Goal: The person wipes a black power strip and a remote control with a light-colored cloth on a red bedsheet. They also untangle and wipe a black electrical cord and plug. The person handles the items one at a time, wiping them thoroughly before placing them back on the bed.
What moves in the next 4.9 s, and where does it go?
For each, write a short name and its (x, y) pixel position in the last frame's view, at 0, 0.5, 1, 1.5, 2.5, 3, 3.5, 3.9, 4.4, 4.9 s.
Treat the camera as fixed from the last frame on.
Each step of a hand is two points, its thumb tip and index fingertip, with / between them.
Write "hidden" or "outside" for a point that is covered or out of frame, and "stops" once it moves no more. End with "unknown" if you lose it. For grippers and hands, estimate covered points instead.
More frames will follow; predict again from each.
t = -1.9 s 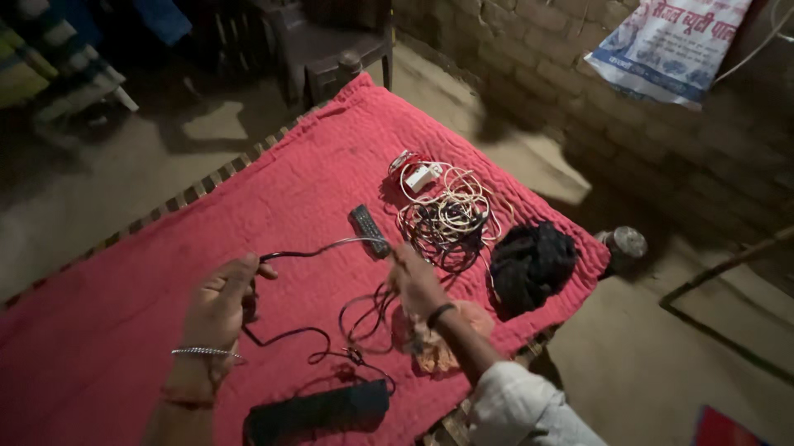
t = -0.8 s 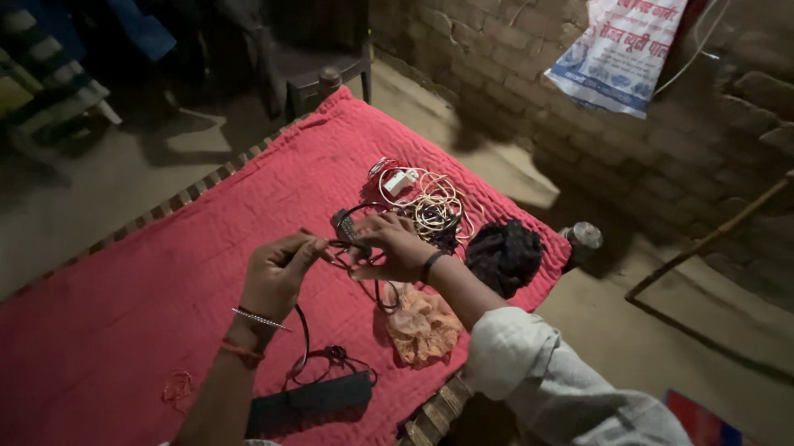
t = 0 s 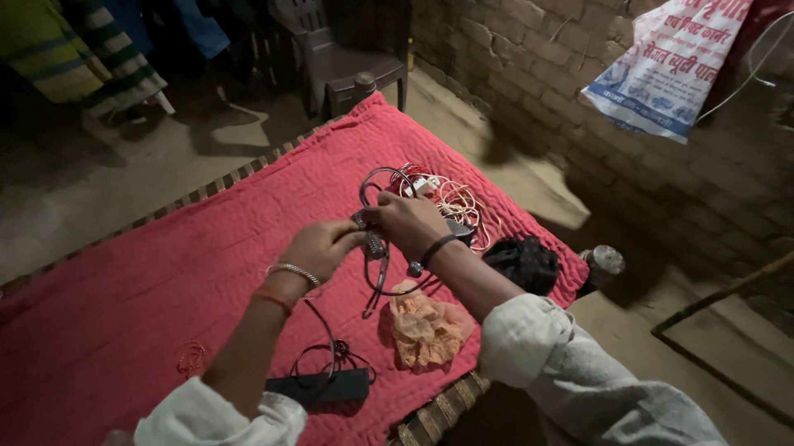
black electrical cord with plug: (372, 235) (347, 170) (364, 168) (334, 207) (363, 128) (353, 146) (373, 104) (359, 118) (372, 150) (375, 98)
left hand: (357, 233)/(357, 230) (300, 180)/(297, 198) (230, 158)/(242, 179) (176, 95)/(199, 120) (319, 111)/(338, 125) (282, 124)/(292, 146) (363, 97)/(368, 115) (258, 66)/(272, 83) (319, 141)/(324, 156) (315, 67)/(338, 79)
right hand: (378, 226)/(373, 222) (412, 155)/(413, 148) (494, 160)/(487, 157) (494, 191)/(488, 190) (355, 168)/(348, 161) (417, 159)/(412, 154) (384, 114)/(383, 113) (400, 157)/(403, 162) (452, 106)/(449, 109) (404, 130)/(402, 138)

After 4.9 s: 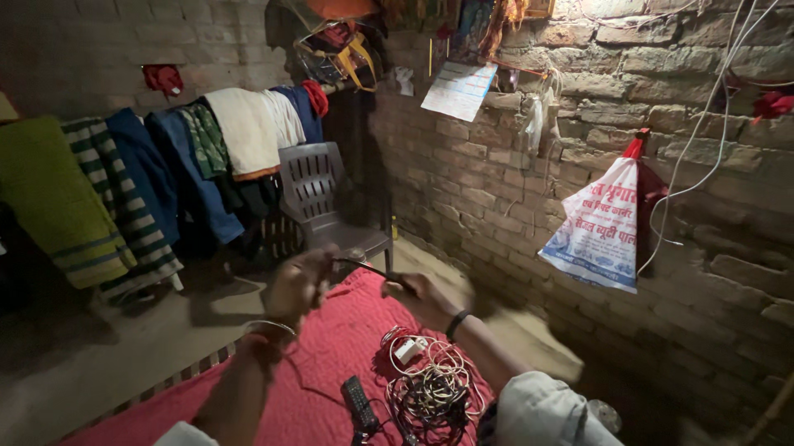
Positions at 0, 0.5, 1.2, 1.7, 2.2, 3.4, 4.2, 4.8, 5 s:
black electrical cord with plug: (366, 266) (372, 276) (363, 237) (365, 255) (358, 214) (373, 255) (373, 246) (388, 261) (390, 276)
left hand: (322, 251)/(338, 257) (286, 280)/(292, 305) (336, 235)/(334, 244) (321, 284)/(322, 288) (312, 220)/(322, 228) (307, 258)/(314, 253) (358, 240)/(362, 249) (360, 300)/(358, 300) (380, 281)/(383, 285)
right hand: (391, 288)/(390, 294) (427, 287)/(436, 287) (384, 267)/(379, 260) (406, 255)/(403, 249) (410, 243)/(401, 248) (439, 262)/(435, 263) (387, 262)/(382, 256) (433, 260)/(429, 251) (406, 279)/(400, 270)

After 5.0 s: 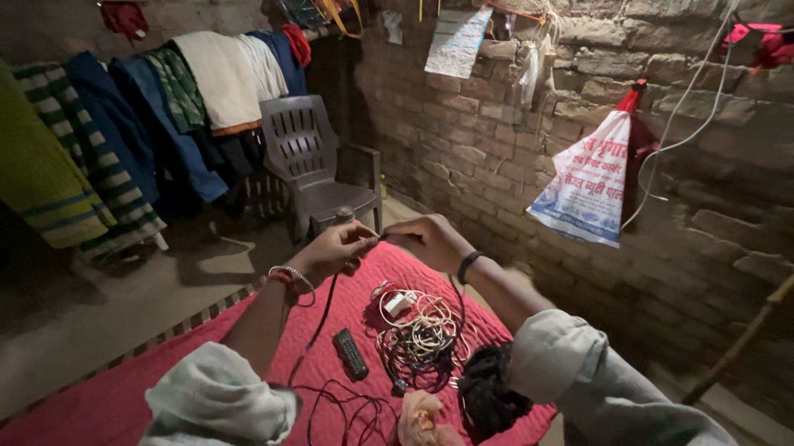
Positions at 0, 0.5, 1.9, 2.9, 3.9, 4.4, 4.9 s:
black electrical cord with plug: (380, 237) (381, 248) (374, 269) (372, 291) (357, 253) (352, 309) (343, 364)
left hand: (370, 242)/(372, 246) (336, 243)/(336, 246) (325, 272)/(310, 273) (322, 292)/(320, 296) (333, 258)/(329, 278) (363, 286)/(368, 252) (351, 262)/(356, 238)
right hand: (396, 239)/(390, 231) (433, 250)/(431, 252) (437, 274)/(432, 269) (439, 282)/(432, 274) (387, 262)/(389, 250) (380, 274)/(358, 248) (359, 252)/(362, 237)

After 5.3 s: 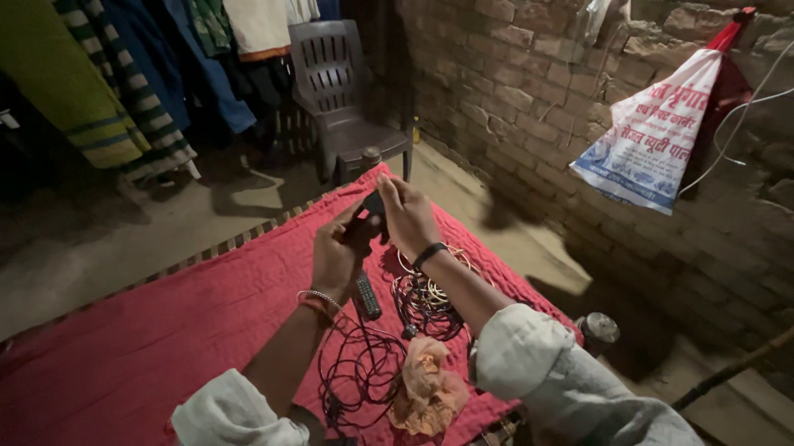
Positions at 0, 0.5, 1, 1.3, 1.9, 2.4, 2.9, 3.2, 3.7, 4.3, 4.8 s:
black electrical cord with plug: (361, 328) (367, 341) (377, 358) (392, 355) (404, 385) (396, 379) (390, 344) (387, 356) (393, 358) (392, 360) (369, 353)
light peach cloth: (428, 388) (428, 388) (428, 388) (428, 388) (440, 386) (437, 334) (427, 289) (424, 278) (414, 269) (417, 273) (402, 294)
left hand: (375, 222)/(372, 197) (357, 256)/(361, 241) (367, 284)/(370, 277) (385, 301)/(388, 296) (401, 345)/(401, 340) (398, 339)/(398, 332) (388, 312)/(398, 287) (387, 298)/(395, 268) (371, 263)/(385, 228) (373, 245)/(383, 211) (369, 232)/(377, 215)
right hand: (382, 184)/(375, 196) (372, 228)/(360, 229) (397, 295)/(406, 290) (411, 344)/(418, 330) (423, 386)/(425, 378) (420, 327)/(426, 314) (401, 302)/(396, 275) (401, 271)/(406, 257) (388, 232)/(393, 217) (382, 216)/(388, 201) (404, 200)/(398, 211)

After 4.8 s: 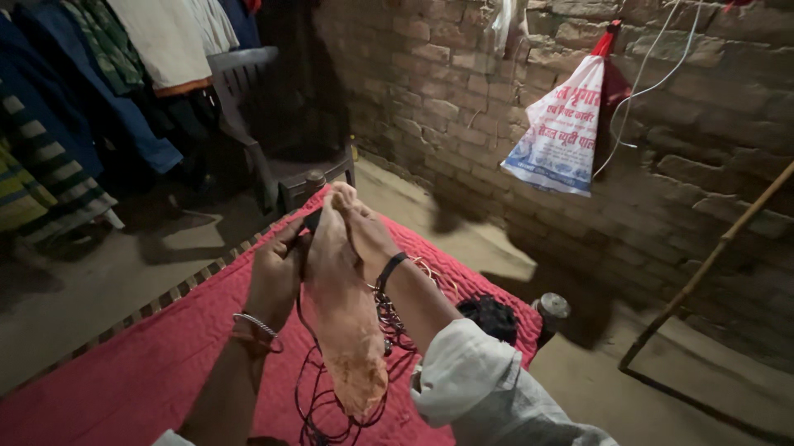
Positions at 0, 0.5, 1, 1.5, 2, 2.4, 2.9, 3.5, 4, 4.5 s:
black electrical cord with plug: (316, 372) (331, 368) (335, 380) (340, 375) (331, 380) (338, 373) (336, 380) (319, 374) (324, 375) (314, 376)
light peach cloth: (344, 304) (363, 295) (368, 295) (397, 302) (383, 315) (389, 278) (382, 316) (381, 332) (387, 328) (367, 332)
left hand: (307, 238)/(315, 218) (299, 226)/(307, 247) (319, 217)/(325, 216) (326, 252)/(319, 218) (332, 228)/(332, 246) (319, 226)/(326, 261) (334, 235)/(328, 242) (335, 255)/(331, 240) (322, 218)/(343, 249) (346, 234)/(346, 219)
right hand: (346, 200)/(340, 213) (328, 223)/(329, 213) (349, 196)/(331, 198) (345, 237)/(348, 239) (351, 224)/(354, 227) (354, 249)/(358, 237) (358, 242)/(350, 229) (353, 243)/(342, 241) (348, 244)/(357, 234) (364, 229)/(351, 229)

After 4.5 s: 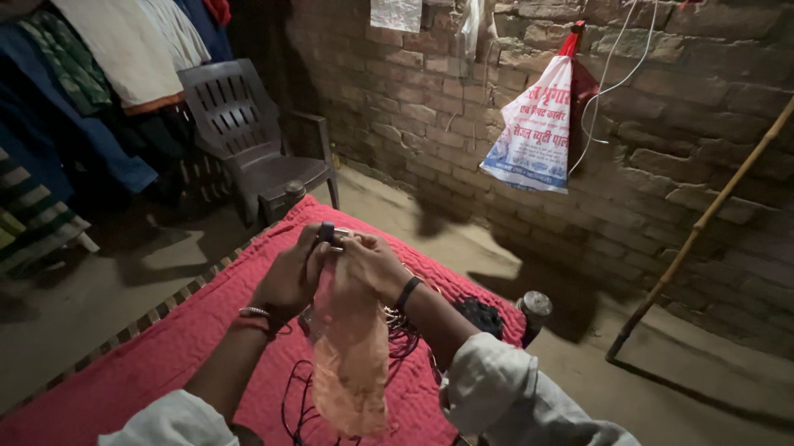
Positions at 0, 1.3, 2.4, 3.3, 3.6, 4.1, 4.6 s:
black electrical cord with plug: (300, 390) (325, 392) (314, 397) (313, 388) (332, 377) (320, 391) (324, 389)
light peach cloth: (349, 341) (353, 314) (349, 323) (356, 319) (368, 301) (337, 297) (372, 300)
left hand: (324, 244)/(324, 229) (308, 236)/(311, 229) (308, 234)/(313, 249) (300, 220)/(321, 229) (324, 237)/(333, 230) (305, 228)/(317, 243) (310, 244)/(315, 256)
right hand: (343, 238)/(330, 239) (325, 243)/(334, 240) (321, 245)/(329, 228) (329, 225)/(327, 203) (339, 217)/(336, 205) (327, 220)/(318, 202) (345, 244)/(327, 218)

